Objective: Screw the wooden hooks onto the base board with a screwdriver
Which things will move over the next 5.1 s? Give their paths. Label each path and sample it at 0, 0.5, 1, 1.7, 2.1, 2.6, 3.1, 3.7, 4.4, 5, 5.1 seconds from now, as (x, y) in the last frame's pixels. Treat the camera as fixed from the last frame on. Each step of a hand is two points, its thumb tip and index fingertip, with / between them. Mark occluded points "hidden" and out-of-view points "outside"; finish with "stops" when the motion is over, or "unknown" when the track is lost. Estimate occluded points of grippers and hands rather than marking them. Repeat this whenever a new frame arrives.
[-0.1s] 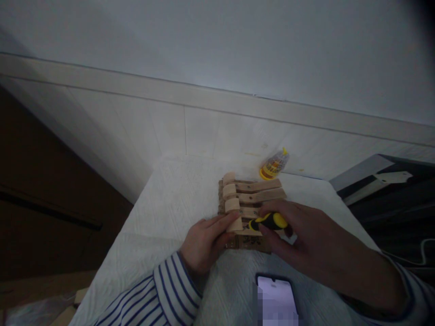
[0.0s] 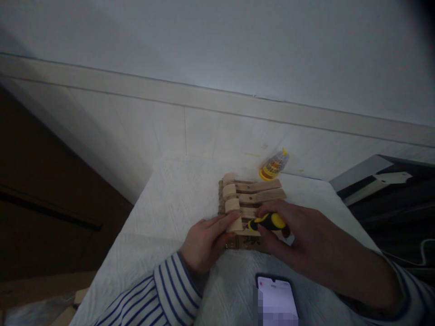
right hand: (265, 230)/(258, 221) (265, 230)/(255, 215) (267, 229)/(263, 215) (267, 231)/(258, 202) (268, 229)/(261, 200) (264, 230)/(263, 199) (264, 230)/(258, 201) (263, 231)/(264, 199) (263, 232)/(261, 201) (268, 237)/(262, 208) (267, 237)/(260, 208)

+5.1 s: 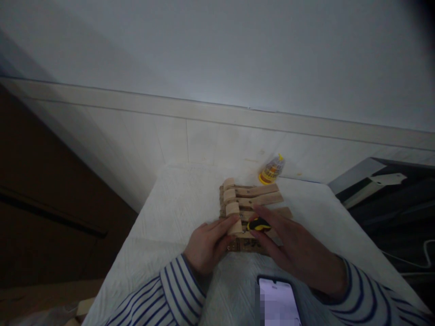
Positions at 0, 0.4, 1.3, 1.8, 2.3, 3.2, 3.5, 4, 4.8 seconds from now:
right hand: (260, 234)/(251, 208) (258, 231)/(256, 205) (259, 234)/(250, 211) (254, 231)/(256, 205) (256, 233)/(256, 205) (252, 233)/(256, 204) (256, 235)/(252, 206) (257, 231)/(256, 203) (251, 229)/(253, 201)

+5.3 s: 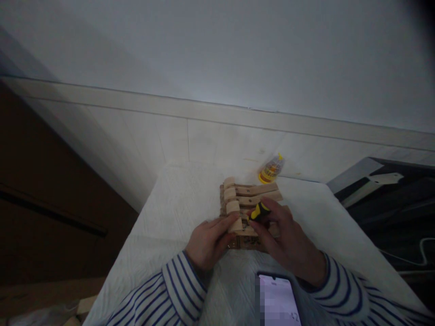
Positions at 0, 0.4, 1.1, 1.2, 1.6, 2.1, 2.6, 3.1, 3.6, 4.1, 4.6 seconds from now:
right hand: (255, 225)/(259, 199) (254, 223)/(263, 199) (256, 229)/(258, 202) (256, 229)/(259, 202) (253, 225)/(259, 201) (255, 230)/(258, 203) (255, 228)/(260, 205) (251, 231)/(256, 207) (256, 232)/(260, 207) (256, 230)/(259, 209) (258, 232)/(266, 206)

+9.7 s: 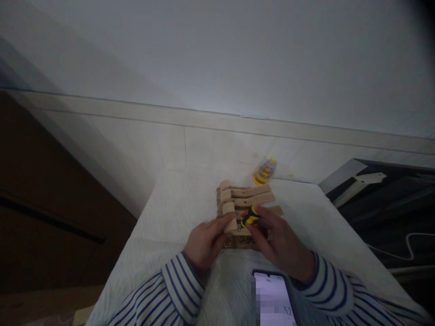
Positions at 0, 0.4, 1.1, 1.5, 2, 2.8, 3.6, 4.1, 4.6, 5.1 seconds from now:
right hand: (251, 229)/(251, 208) (252, 229)/(252, 208) (249, 227)/(249, 211) (248, 228)/(248, 209) (252, 230)/(248, 208) (250, 229)/(249, 211) (248, 230)/(244, 210) (249, 229)/(243, 214) (248, 229)/(248, 211) (252, 229)/(247, 207)

